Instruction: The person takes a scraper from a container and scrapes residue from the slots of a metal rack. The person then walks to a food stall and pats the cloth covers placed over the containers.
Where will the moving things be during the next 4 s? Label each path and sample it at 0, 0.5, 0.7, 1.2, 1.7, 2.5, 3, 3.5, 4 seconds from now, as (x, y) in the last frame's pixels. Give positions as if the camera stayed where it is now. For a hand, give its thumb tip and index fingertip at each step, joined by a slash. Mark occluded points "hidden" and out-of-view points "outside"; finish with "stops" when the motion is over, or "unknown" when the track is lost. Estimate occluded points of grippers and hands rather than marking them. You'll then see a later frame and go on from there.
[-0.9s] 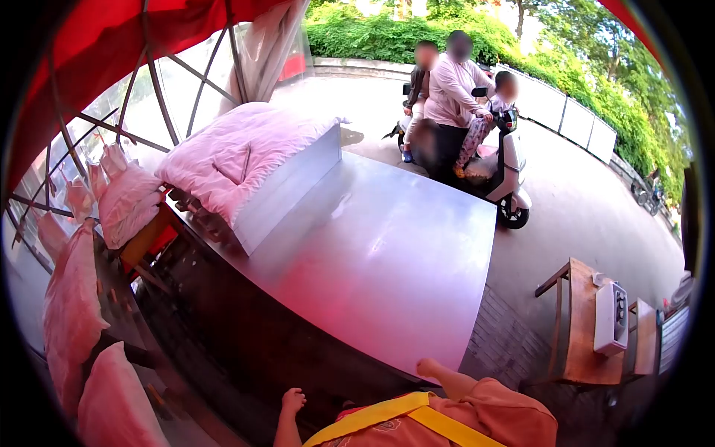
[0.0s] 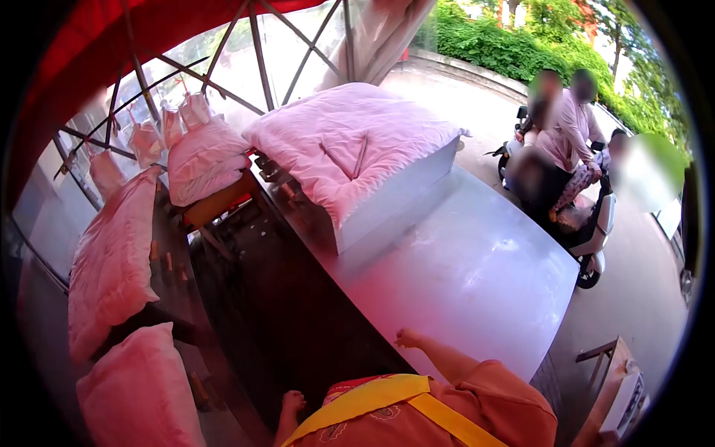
left hand: (305, 394)/(304, 392) (277, 344)/(277, 346) (264, 343)/(265, 341) (233, 288)/(233, 290) (217, 233)/(219, 229) (243, 221)/(241, 220) (251, 229)/(253, 228) (235, 213)/(235, 211) (177, 156)/(176, 155)
right hand: (393, 344)/(398, 344) (389, 352)/(393, 353) (356, 332)/(360, 334) (282, 248)/(290, 249) (278, 228)/(282, 235) (296, 251)/(299, 260) (299, 262)/(301, 269) (280, 237)/(282, 239) (246, 199)/(247, 201)

